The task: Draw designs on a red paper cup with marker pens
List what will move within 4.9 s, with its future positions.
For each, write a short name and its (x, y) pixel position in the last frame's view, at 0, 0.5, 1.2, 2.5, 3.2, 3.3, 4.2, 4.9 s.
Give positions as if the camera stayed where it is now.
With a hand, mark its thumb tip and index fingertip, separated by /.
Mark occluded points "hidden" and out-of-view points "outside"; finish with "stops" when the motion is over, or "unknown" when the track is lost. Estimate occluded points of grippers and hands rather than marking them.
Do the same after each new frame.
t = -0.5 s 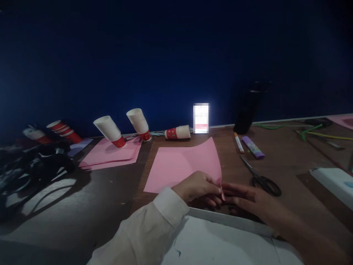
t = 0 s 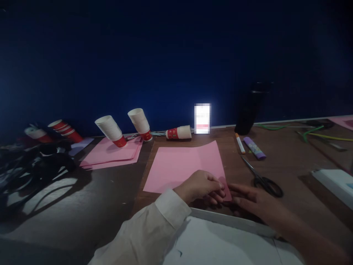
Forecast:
left hand: (224, 188)/(224, 191) (224, 194)/(222, 192) (226, 194)/(221, 192) (223, 199)/(220, 192) (221, 198)/(221, 196) (221, 198)/(220, 196) (220, 193)/(218, 193) (213, 166)/(210, 169)
right hand: (229, 197)/(217, 186) (228, 189)/(219, 180) (223, 190)/(211, 183) (221, 192)/(224, 191) (222, 189)/(226, 195) (221, 189)/(226, 194) (220, 188)/(217, 184) (213, 161)/(211, 162)

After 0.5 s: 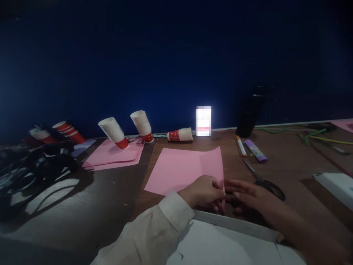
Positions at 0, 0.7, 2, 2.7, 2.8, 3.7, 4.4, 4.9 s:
left hand: (226, 196)/(224, 195) (228, 196)/(223, 195) (225, 201)/(221, 195) (223, 200)/(222, 198) (222, 200)/(222, 198) (222, 196)/(220, 195) (214, 168)/(212, 171) (213, 159)/(211, 165)
right hand: (229, 192)/(220, 182) (225, 193)/(212, 186) (223, 195)/(225, 194) (223, 192)/(227, 198) (223, 191)/(227, 196) (221, 190)/(218, 186) (214, 163)/(212, 164) (216, 170)/(207, 162)

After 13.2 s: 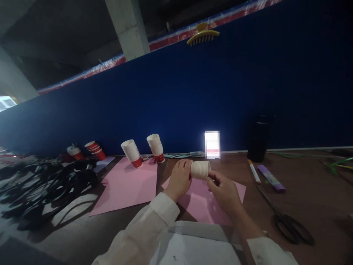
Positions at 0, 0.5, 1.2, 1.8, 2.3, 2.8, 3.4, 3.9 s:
stack of red and white paper cups: (195, 170) (195, 173) (184, 170) (167, 165) (177, 169) (182, 172) (189, 173) (187, 172)
red patterned paper cup: hidden hidden (217, 165) (212, 167) (203, 164) (197, 171) hidden hidden
left hand: (189, 175)/(194, 162) (191, 183)/(194, 160) (185, 180)/(183, 158) (174, 170)/(168, 162) (181, 176)/(179, 162) (185, 178)/(185, 163) (188, 179)/(190, 164) (187, 179)/(187, 164)
right hand: (208, 178)/(204, 173) (205, 176)/(204, 175) (224, 166)/(227, 168) (220, 169)/(223, 168) (208, 172)/(210, 169) (198, 179)/(197, 178) (192, 180)/(193, 177) (194, 182)/(197, 173)

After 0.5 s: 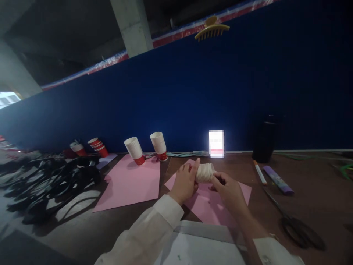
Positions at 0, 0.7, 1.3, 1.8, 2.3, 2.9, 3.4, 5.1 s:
stack of red and white paper cups: (200, 172) (188, 169) (170, 163) (180, 168) (185, 171) (193, 172) (191, 171) (108, 154)
red patterned paper cup: hidden (223, 165) (217, 167) (208, 164) (202, 170) hidden hidden hidden
left hand: (195, 183)/(198, 160) (189, 179)/(187, 157) (178, 168)/(171, 160) (184, 175)/(183, 160) (189, 177)/(189, 162) (192, 178)/(194, 163) (190, 178)/(191, 163) (117, 158)/(110, 159)
right hand: (210, 176)/(208, 175) (230, 166)/(232, 168) (225, 169)/(228, 168) (214, 172)/(214, 168) (202, 179)/(202, 177) (196, 180)/(197, 176) (199, 181)/(201, 172) unknown

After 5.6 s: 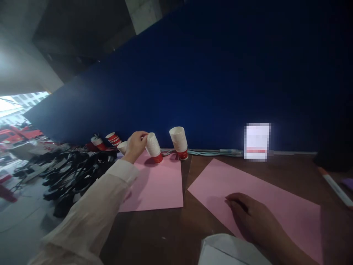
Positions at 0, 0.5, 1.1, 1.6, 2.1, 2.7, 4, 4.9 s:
red patterned paper cup: hidden hidden hidden (184, 132) (191, 108) (330, 196) (304, 217) (300, 221)
left hand: (145, 137)/(147, 135) (174, 133)/(175, 136) (172, 134)/(173, 138) (175, 131)/(174, 134) (174, 117)/(176, 113) (256, 176)/(249, 175) (243, 178)/(248, 180) (241, 177)/(244, 187)
right hand: (231, 199)/(227, 201) (233, 200)/(226, 200) (232, 200)/(225, 199) (232, 199)/(225, 199) (233, 199)/(226, 198) (306, 178)/(282, 172) (283, 183)/(266, 177) (297, 177)/(288, 171)

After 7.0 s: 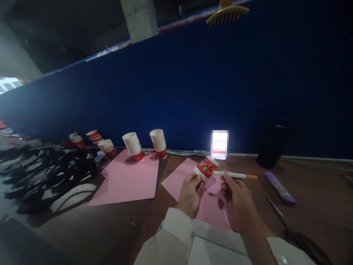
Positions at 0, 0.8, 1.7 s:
white marker pen with orange cap: (236, 175) (227, 175) (223, 178)
left hand: (204, 175)/(201, 172) (211, 177)/(214, 180) (206, 173)/(210, 182)
right hand: (223, 173)/(222, 177) (218, 176)/(217, 183) (223, 176)/(216, 174)

